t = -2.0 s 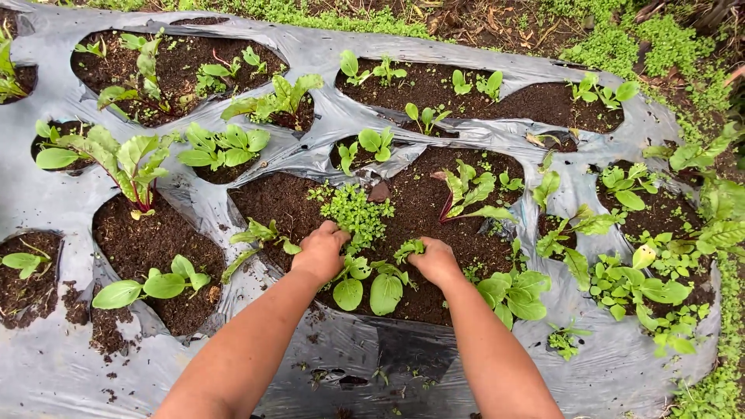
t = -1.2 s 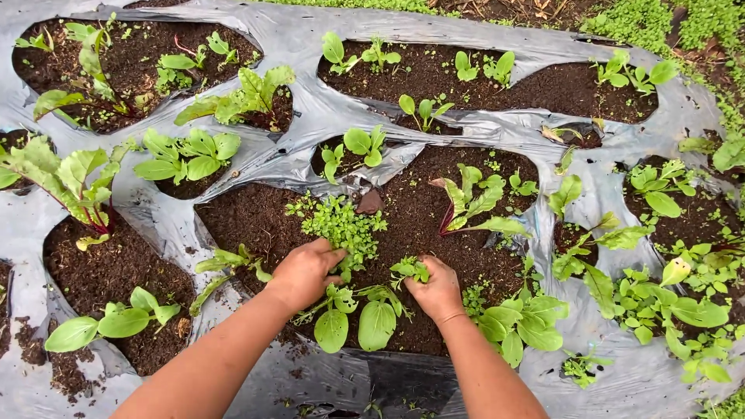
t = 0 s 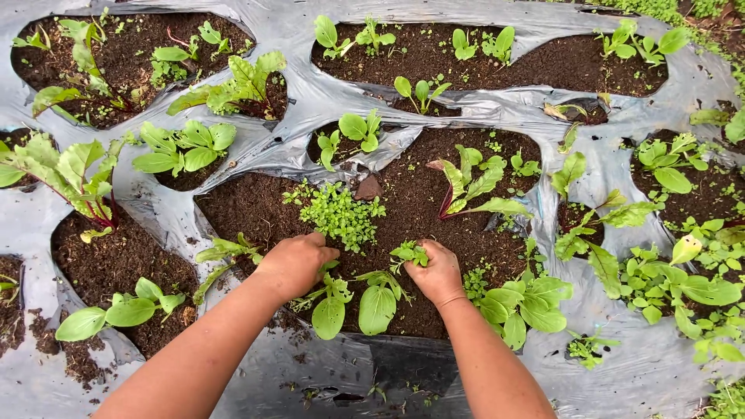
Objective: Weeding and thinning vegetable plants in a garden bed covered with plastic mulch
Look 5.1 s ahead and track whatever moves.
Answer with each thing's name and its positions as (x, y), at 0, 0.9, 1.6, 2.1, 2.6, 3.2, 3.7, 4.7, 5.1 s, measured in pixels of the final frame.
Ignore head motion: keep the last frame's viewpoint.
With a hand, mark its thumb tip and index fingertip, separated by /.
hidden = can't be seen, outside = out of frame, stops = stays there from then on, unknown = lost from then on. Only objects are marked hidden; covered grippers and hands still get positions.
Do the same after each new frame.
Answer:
small bunch of leafy green weeds: (409, 254) (407, 251) (406, 250) (406, 249) (405, 248) (406, 249) (401, 246) (354, 223) (369, 234)
left hand: (319, 273)/(330, 259) (349, 243)/(353, 243) (372, 260)/(386, 223) (366, 254)/(369, 234) (369, 237)/(373, 243) (359, 253)/(363, 254) (342, 233)/(348, 229) (320, 249)/(326, 242) (322, 247)/(328, 240)
right hand: (412, 258)/(414, 254) (414, 256)/(416, 252) (411, 254)/(412, 250) (407, 253)/(410, 250) (408, 253)/(410, 251) (409, 253)/(411, 251) (409, 251)/(409, 247) (363, 240)/(368, 223) (374, 248)/(378, 226)

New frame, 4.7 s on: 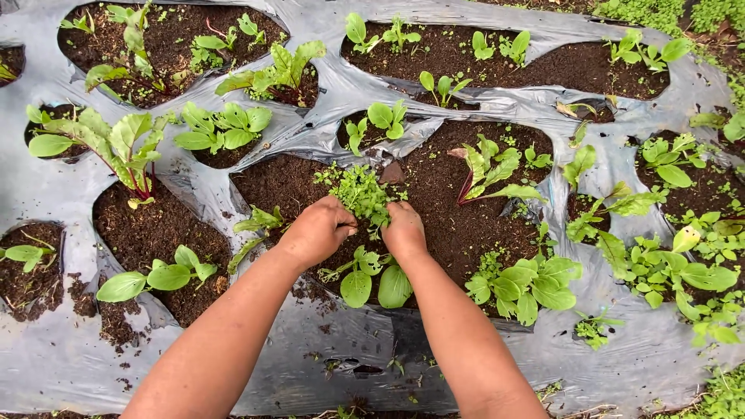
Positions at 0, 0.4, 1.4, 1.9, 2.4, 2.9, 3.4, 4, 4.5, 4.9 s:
small bunch of leafy green weeds: (376, 211) (391, 221) (377, 243) (402, 323) hidden hidden hidden hidden hidden hidden
left hand: (349, 229)/(355, 223) (353, 226)/(358, 220) (325, 232)/(329, 232) (355, 351)/(360, 347) (349, 339)/(365, 305) (339, 227)/(347, 213) (361, 331)/(369, 317) (387, 258)/(409, 252) (343, 267)/(354, 263) (342, 254)/(354, 250)
right hand: (384, 227)/(389, 211) (396, 233)/(399, 213) (392, 250)/(387, 241) (413, 326)/(388, 312) (393, 324)/(387, 315) (425, 249)/(429, 236) (456, 272)/(456, 262) (412, 303)/(414, 294) (390, 272)/(397, 245) (423, 252)/(414, 251)

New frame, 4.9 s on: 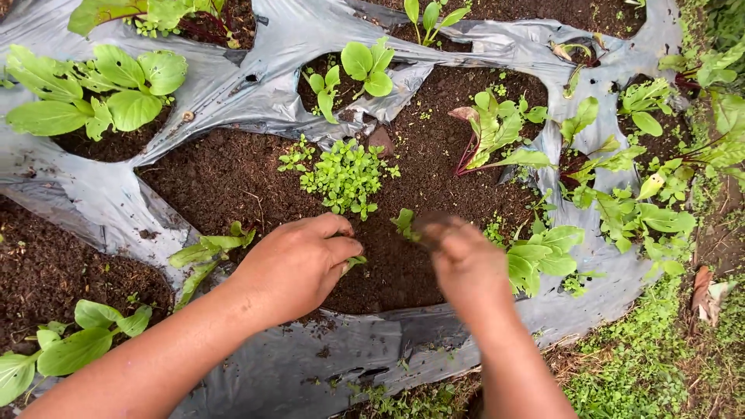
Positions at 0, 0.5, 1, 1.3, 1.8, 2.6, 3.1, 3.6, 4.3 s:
left hand: (343, 264)/(355, 256) (306, 220)/(321, 202) (254, 289)/(253, 209) (254, 271)/(250, 217) (299, 317)/(301, 261) (295, 306)/(296, 246) (210, 223)/(233, 185) (189, 266)/(218, 216) (37, 230)/(12, 206)
right hand: (433, 240)/(420, 239) (408, 224)/(394, 198) (322, 249)/(308, 240) (276, 211)/(274, 194) (230, 176)/(239, 150) (268, 223)/(245, 233) (310, 223)/(301, 209) (315, 261)/(303, 238) (125, 257)/(119, 206)

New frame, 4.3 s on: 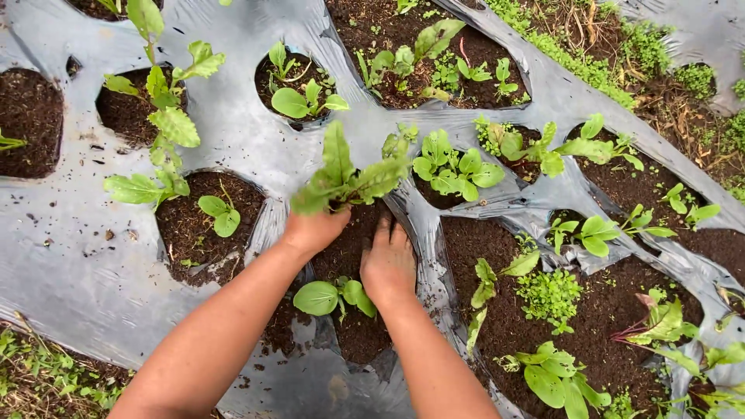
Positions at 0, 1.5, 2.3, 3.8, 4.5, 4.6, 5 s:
left hand: (343, 206)/(338, 185) (347, 194)/(350, 178) (303, 178)/(305, 165) (336, 270)/(334, 254) (336, 343)/(333, 323) (336, 341)/(331, 324) (331, 366)/(325, 346)
right hand: (370, 251)/(386, 218) (361, 263)/(366, 222) (325, 222)/(321, 196) (397, 274)/(382, 261) (359, 266)/(346, 253) (348, 284)/(330, 253) (351, 248)/(346, 228)

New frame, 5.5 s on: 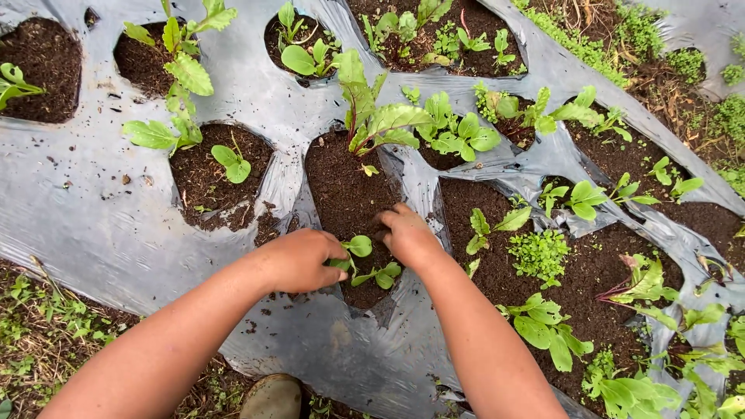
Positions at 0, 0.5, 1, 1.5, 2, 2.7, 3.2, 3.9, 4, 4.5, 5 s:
bunch of small-leaved weeds with soil: hidden hidden hidden hidden hidden (519, 213) (575, 262) (578, 254) (560, 250) (572, 236) (551, 280)
left hand: (342, 270)/(344, 262) (384, 230)/(378, 207) (528, 366)/(524, 337) (535, 299)/(525, 276) (516, 211)/(512, 198) (522, 218)/(523, 209) (558, 248)/(558, 238) (525, 291)/(526, 278) (521, 291)/(521, 278) (515, 289)/(517, 275) (503, 296)/(510, 278)
right hand: (388, 235)/(379, 220) outside/(429, 393) outside/(562, 402) (549, 256)/(544, 232) (572, 346)/(558, 322) (522, 224)/(521, 219) (571, 287)/(573, 275) (564, 267)/(572, 263) (554, 261)/(570, 253) (569, 250)/(579, 242) (542, 295)/(543, 283)

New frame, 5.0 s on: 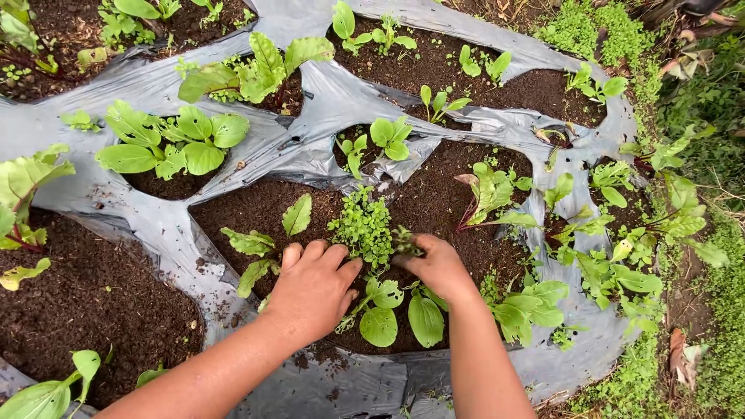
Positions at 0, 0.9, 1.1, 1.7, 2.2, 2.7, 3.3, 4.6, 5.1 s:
bunch of small-leaved weeds with soil: (404, 241) (380, 232) (433, 235) (416, 224) (388, 232) (388, 237) (390, 237) (382, 233) (362, 255)
left hand: (352, 293)/(357, 266) (340, 312)/(350, 302) (346, 315)/(349, 305) (348, 315)/(349, 303) (347, 315)/(351, 303) (340, 314)/(347, 306) (345, 314)/(352, 299) (349, 248)/(355, 218) (331, 227)/(336, 215)
right hand: (399, 263)/(399, 246) (390, 252)/(381, 242) (427, 248)/(421, 239) (414, 235)/(403, 220) (391, 245)/(380, 237) (391, 256)/(390, 243) (397, 260)/(396, 232) (384, 260)/(387, 240) (369, 268)/(376, 239)

